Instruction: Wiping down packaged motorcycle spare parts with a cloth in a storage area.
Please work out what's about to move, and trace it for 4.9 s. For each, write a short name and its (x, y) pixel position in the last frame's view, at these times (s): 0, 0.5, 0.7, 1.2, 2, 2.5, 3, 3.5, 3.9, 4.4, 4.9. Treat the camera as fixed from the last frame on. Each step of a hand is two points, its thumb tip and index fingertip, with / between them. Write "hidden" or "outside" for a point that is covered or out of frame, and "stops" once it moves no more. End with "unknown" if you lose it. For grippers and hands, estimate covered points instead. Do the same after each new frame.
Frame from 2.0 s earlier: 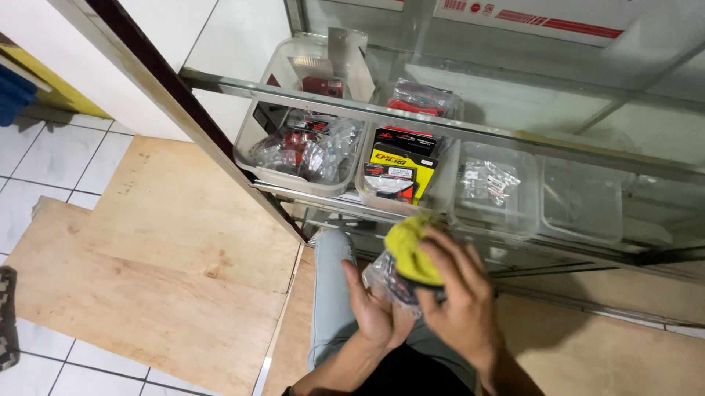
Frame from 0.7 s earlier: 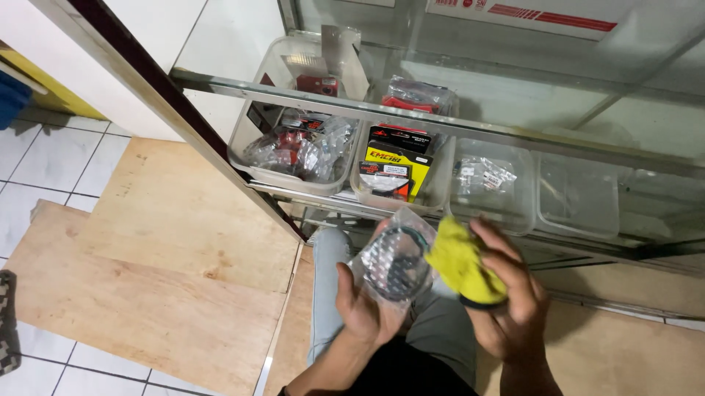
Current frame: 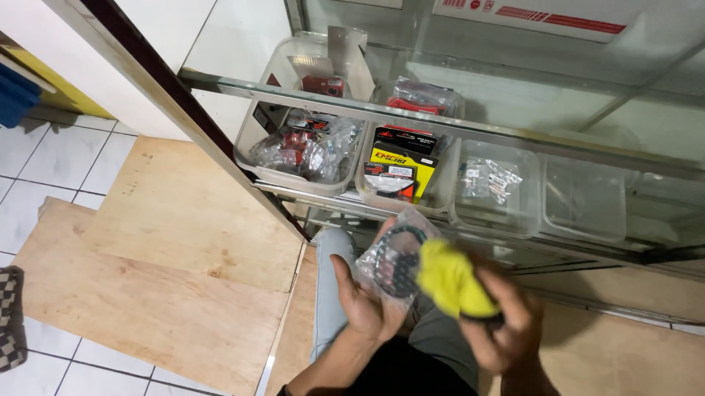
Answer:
yellow cloth with black trim: (454, 282) (376, 305) (439, 304) (379, 299) (376, 300) (417, 253) (439, 311) (383, 299) (456, 287) (410, 275) (421, 257)
dark ring part in clear bag: (398, 261) (401, 253) (397, 254) (402, 250) (390, 248) (390, 275) (391, 255) (393, 247) (399, 262) (387, 260) (395, 287)
left hand: (332, 258)/(394, 218) (334, 252)/(394, 222) (327, 246)/(401, 217) (336, 259)/(396, 222) (324, 259)/(389, 245) (352, 265)/(406, 240) (329, 258)/(388, 231) (330, 259)/(388, 272) (338, 257)/(409, 231) (357, 245)/(407, 241) (364, 254)/(417, 243)
right hand: (464, 310)/(473, 268) (395, 334)/(384, 293) (461, 342)/(446, 289) (398, 329)/(385, 292) (393, 330)/(384, 294) (425, 276)/(428, 247) (455, 337)/(459, 293) (393, 312)/(386, 296) (469, 311)/(474, 286) (436, 301)/(420, 273) (432, 272)/(430, 252)

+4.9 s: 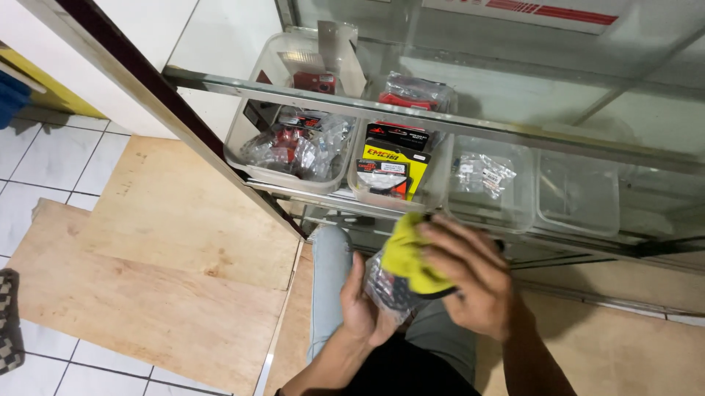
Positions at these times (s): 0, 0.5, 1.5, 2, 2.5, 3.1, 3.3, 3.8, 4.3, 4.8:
yellow cloth with black trim: (414, 255) (442, 306) (380, 259) (439, 293) (408, 273) (396, 272) (436, 277) (398, 306) (388, 270) (412, 324)
dark ring part in clear bag: (389, 286) (387, 263) (380, 303) (378, 260) (374, 263) (366, 259) (373, 257) (370, 254) (378, 303) (376, 255)
left hand: (358, 253)/(410, 241) (336, 245)/(395, 238) (345, 258)/(384, 238) (340, 250)/(380, 218) (347, 251)/(376, 222) (332, 241)/(378, 233) (332, 242)/(371, 234) (324, 247)/(369, 236) (347, 260)/(394, 245) (325, 245)/(374, 224)
right hand: (426, 270)/(423, 250) (447, 314)/(451, 295) (401, 277)/(385, 256) (446, 311)/(444, 274) (418, 288)/(416, 262) (420, 293)/(402, 262) (447, 283)/(443, 256) (404, 317)/(399, 298) (402, 281)/(390, 259) (426, 344)/(414, 307)

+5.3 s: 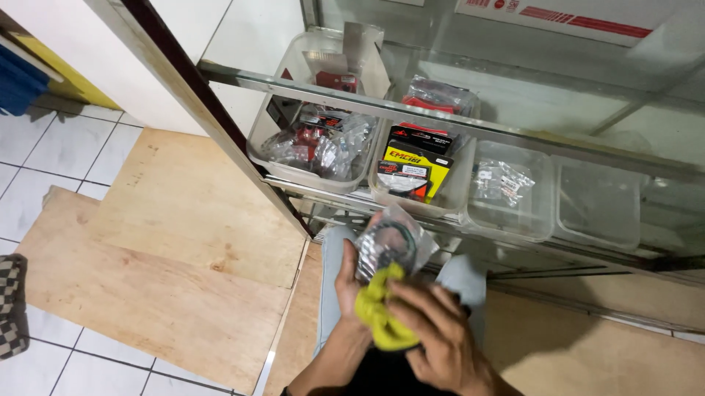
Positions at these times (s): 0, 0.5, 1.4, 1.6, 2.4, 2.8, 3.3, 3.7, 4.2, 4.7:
yellow cloth with black trim: (384, 310) (420, 244) (449, 318) (443, 310) (400, 335) (433, 244) (450, 291) (389, 310) (429, 262) (460, 312)
dark ring part in clear bag: (390, 245) (400, 283) (410, 277) (399, 275) (384, 247) (393, 260) (389, 254) (387, 248) (401, 281) (395, 260)
left hand: (348, 240)/(378, 214) (363, 256)/(413, 238) (359, 269)/(415, 225) (399, 277)/(408, 245) (342, 248)/(382, 205) (352, 253)/(403, 221) (333, 254)/(395, 210) (319, 252)/(393, 211) (352, 273)/(419, 245) (331, 259)/(397, 213)
right hand: (400, 327)/(387, 301) (431, 267)/(429, 230) (449, 330)/(437, 286) (449, 319)/(431, 271) (413, 358)/(403, 321) (437, 258)/(444, 234) (457, 314)/(465, 277) (387, 323)/(396, 301) (434, 276)/(441, 256) (474, 337)/(478, 299)

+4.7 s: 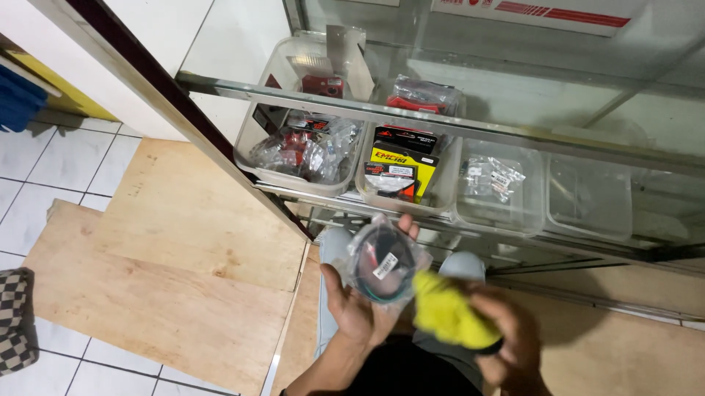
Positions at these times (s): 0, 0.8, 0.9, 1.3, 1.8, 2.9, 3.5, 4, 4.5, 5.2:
yellow cloth with black trim: (453, 314) (447, 263) (407, 259) (426, 323) (383, 321) (420, 274) (440, 284) (447, 302) (456, 296) (450, 301)
dark ring part in clear bag: (383, 264) (397, 273) (395, 298) (374, 255) (380, 255) (391, 281) (387, 267) (400, 241) (459, 164) hidden
left hand: (318, 266)/(384, 217) (332, 269)/(409, 238) (346, 275)/(406, 250) (327, 255)/(381, 211) (322, 252)/(384, 215) (344, 252)/(422, 236) (391, 267)/(405, 236) (397, 264)/(395, 219) (452, 179)/(446, 146) (493, 149)/(497, 107)
right hand: (468, 339)/(470, 300) (443, 284)/(463, 254) (418, 280)/(409, 249) (441, 357)/(435, 304) (398, 345)/(386, 309) (433, 308)/(433, 252) (442, 297)/(446, 262) (450, 319)/(456, 293) (456, 310)/(458, 291) (452, 315)/(453, 295)

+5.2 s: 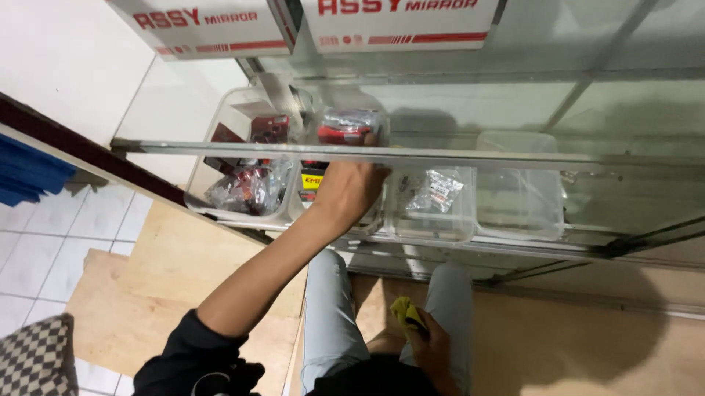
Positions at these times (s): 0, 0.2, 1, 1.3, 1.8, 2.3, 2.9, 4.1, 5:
yellow cloth with black trim: (409, 317) (409, 321) (437, 317) (438, 319) (437, 318) (431, 337) (390, 345) (415, 287) (383, 284)
orange and black carded part pack: hidden hidden hidden (246, 200) (238, 209) (273, 274) (353, 311) (350, 281) (360, 309)
clear bag of red parts: (240, 188) (240, 188) (244, 171) (251, 142) (214, 192) stops
left hand: (383, 170)/(372, 133) (381, 165)/(375, 140) (232, 165)/(230, 146) (263, 169)/(261, 121) (236, 207)/(243, 203) (238, 304)/(257, 288) (266, 321)/(307, 256) (299, 271)/(328, 247) (308, 290)/(357, 256)
right hand: (410, 331)/(412, 310) (408, 333)/(412, 312) (448, 315)/(440, 306) (449, 315)/(438, 306) (447, 316)/(439, 303) (446, 332)/(429, 320) (403, 355)/(390, 317) (414, 322)/(434, 291) (400, 310)/(394, 278)

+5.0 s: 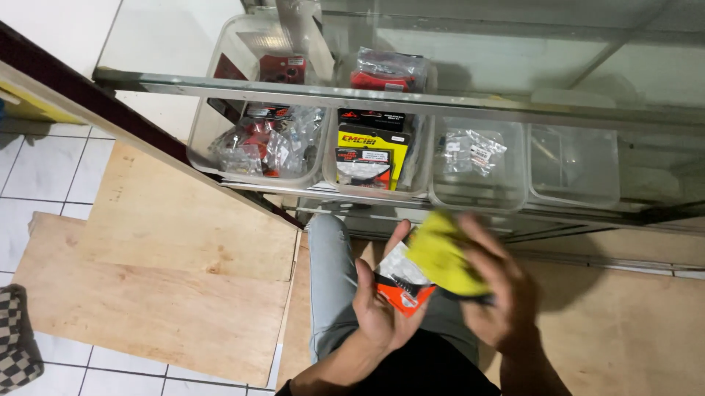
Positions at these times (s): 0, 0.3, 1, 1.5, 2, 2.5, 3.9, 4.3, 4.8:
yellow cloth with black trim: (446, 255) (401, 279) (394, 257) (427, 319) (401, 282) (441, 248) (410, 304) (364, 277) (433, 294)
orange and black carded part pack: (403, 279) (384, 283) (385, 288) (383, 260) (377, 268) (394, 277) (361, 259) (387, 238) (380, 263)
left hand: (360, 262)/(410, 224) (347, 268)/(394, 226) (341, 262)/(392, 218) (342, 258)/(372, 210) (339, 265)/(379, 223) (362, 275)/(394, 227) (300, 261)/(346, 211) (321, 265)/(370, 217) (328, 261)/(374, 217)
right hand: (463, 282)/(464, 249) (402, 295)/(405, 278) (423, 285)/(403, 257) (444, 337)/(420, 300) (414, 308)/(416, 287) (452, 284)/(457, 250) (430, 329)/(424, 295) (379, 298)/(367, 282) (460, 316)/(440, 269)

